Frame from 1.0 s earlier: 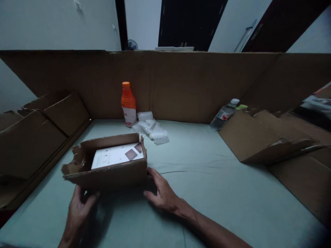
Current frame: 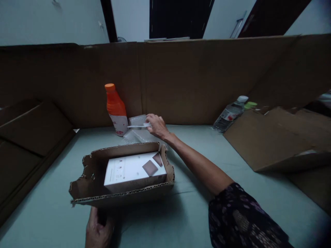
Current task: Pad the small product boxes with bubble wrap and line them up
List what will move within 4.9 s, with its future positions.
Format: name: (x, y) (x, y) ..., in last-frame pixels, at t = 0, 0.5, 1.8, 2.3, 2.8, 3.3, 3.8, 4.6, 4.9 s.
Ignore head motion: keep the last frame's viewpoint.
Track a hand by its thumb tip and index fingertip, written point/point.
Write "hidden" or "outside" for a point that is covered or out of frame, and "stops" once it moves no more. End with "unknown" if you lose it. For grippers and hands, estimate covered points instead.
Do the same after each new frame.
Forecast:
cardboard box holding a white product carton: (124, 179) (124, 180) (119, 180) (124, 180) (121, 179) (120, 182) (119, 181) (120, 185) (120, 185)
long bubble wrap strip: (139, 137) (139, 137) (139, 137) (139, 137) (139, 137) (139, 137) (158, 142) (182, 208) outside
folded bubble wrap piece: (139, 127) (174, 144) (187, 181) stops
folded bubble wrap strip: (137, 120) (137, 120) (137, 120) (137, 119) (192, 138) (198, 177) (198, 189) stops
left hand: (112, 208)/(104, 197) (113, 211)/(107, 198) (111, 211)/(105, 201) (109, 210)/(100, 198) (111, 212)/(105, 198) (110, 214)/(105, 203) (111, 212)/(105, 206) (107, 230)/(92, 209) outside
right hand: (148, 127)/(144, 125) (179, 149)/(177, 137) (165, 139)/(161, 137) (144, 120)/(141, 119) (205, 140)/(200, 137) (187, 175)/(186, 168) (165, 136)/(166, 137) outside/(192, 217) outside

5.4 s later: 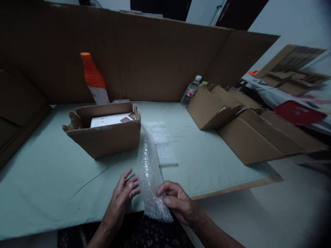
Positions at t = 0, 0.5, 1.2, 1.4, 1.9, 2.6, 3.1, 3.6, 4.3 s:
long bubble wrap strip: (150, 174) (145, 186) (147, 196) (146, 195) (149, 193) (152, 197) (149, 196) (151, 193) (141, 202)
folded bubble wrap piece: (167, 156) (167, 156) (161, 133) (164, 140) stops
left hand: (131, 178)/(130, 169) (140, 201)/(131, 178) (139, 210)/(131, 188) (138, 205)/(132, 187) (140, 212)/(131, 188) (146, 226)/(146, 225) (134, 225)/(136, 228) outside/(127, 199) (131, 202)/(137, 194)
right hand: (165, 201)/(159, 197) (155, 228)/(147, 220) (153, 136)/(149, 132) (158, 137)/(154, 134) (153, 142)/(151, 140) (147, 172)/(142, 162) (169, 182)/(155, 170) (150, 184)/(146, 188) (128, 193)/(132, 189)

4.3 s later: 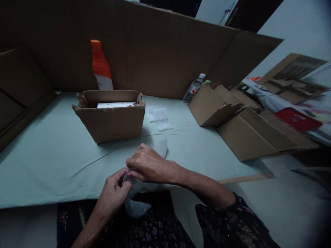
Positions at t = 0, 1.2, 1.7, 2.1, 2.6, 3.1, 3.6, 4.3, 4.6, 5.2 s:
long bubble wrap strip: (142, 180) (149, 159) (149, 157) (150, 158) (151, 158) (150, 159) (148, 165) (143, 163) (139, 167) (140, 173)
left hand: (133, 180)/(138, 175) (131, 171)/(141, 174) (134, 184)/(142, 172) (135, 174)/(143, 171) (140, 168)/(145, 164) (139, 171)/(144, 165) (138, 178)/(144, 171) (138, 168)/(128, 159) (140, 170)/(133, 158) (142, 179)/(145, 171)
right hand: (130, 172)/(134, 169) (162, 194)/(152, 167) (154, 165)/(151, 154) (151, 181)/(151, 169) (155, 181)/(154, 172) (157, 176)/(155, 168) (154, 178)/(151, 172) (148, 168)/(146, 163) (150, 169)/(149, 162) (146, 170)/(146, 155)

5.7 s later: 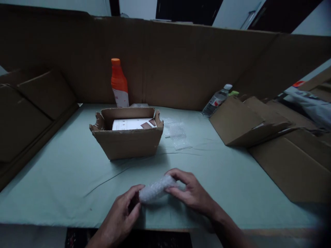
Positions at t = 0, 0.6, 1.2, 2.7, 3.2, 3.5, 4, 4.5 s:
cardboard box holding a white product carton: (129, 133) (129, 134) (127, 133) (117, 150) (158, 171) (199, 174) (269, 188) (296, 191)
long bubble wrap strip: (156, 189) (109, 112) (105, 123) (93, 147) stops
left hand: (138, 203)/(146, 189) (102, 142)/(101, 130) (101, 142)/(102, 132) (104, 169)/(96, 160) unknown
right hand: (167, 188)/(166, 183) (120, 111)/(110, 110) (109, 116)/(105, 122) (151, 162)/(152, 143) (202, 181)/(197, 161) (245, 183)/(242, 163) (306, 220)/(315, 210) (304, 238)/outside

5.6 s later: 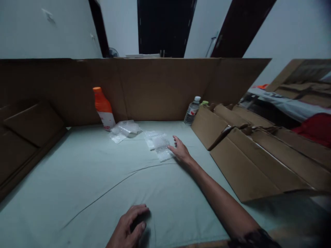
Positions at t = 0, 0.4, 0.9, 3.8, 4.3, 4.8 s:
cardboard box holding snack packets: hidden hidden outside hidden (100, 153) (104, 146)
folded bubble wrap piece: (165, 154) (123, 156) (116, 158) (123, 145) hidden hidden
folded bubble wrap strip: (158, 141) (124, 145) (120, 144) (152, 157) (155, 155) (152, 155)
left hand: (144, 222)/(149, 211) (121, 223)/(128, 214) (21, 183)/(28, 173) unknown
right hand: (168, 147)/(169, 137) (124, 143)/(122, 137) (118, 149)/(118, 142) (155, 156)/(152, 151) (130, 171)/(128, 152) (163, 172)/(157, 159)

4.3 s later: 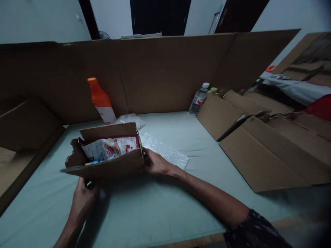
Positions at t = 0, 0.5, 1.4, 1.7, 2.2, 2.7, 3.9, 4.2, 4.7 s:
cardboard box holding snack packets: (106, 155) (109, 145) stops
folded bubble wrap strip: (165, 152) (161, 151) (151, 202) (151, 197) (147, 198) (149, 213) (136, 205) (104, 126) (109, 141)
left hand: (104, 178)/(95, 171) (103, 196)/(95, 183) (149, 226)/(149, 204) (145, 219)/(141, 197) (142, 215)/(143, 199) (143, 225)/(145, 207) (128, 221)/(127, 198) (121, 207)/(123, 195) (125, 206)/(129, 197)
right hand: (139, 170)/(135, 150) (174, 168)/(166, 155) (167, 215)/(162, 210) (165, 230)/(159, 221) (164, 218)/(158, 210) (166, 220)/(161, 212) (150, 205)/(145, 190) (122, 129)/(116, 123) (121, 142)/(120, 145)

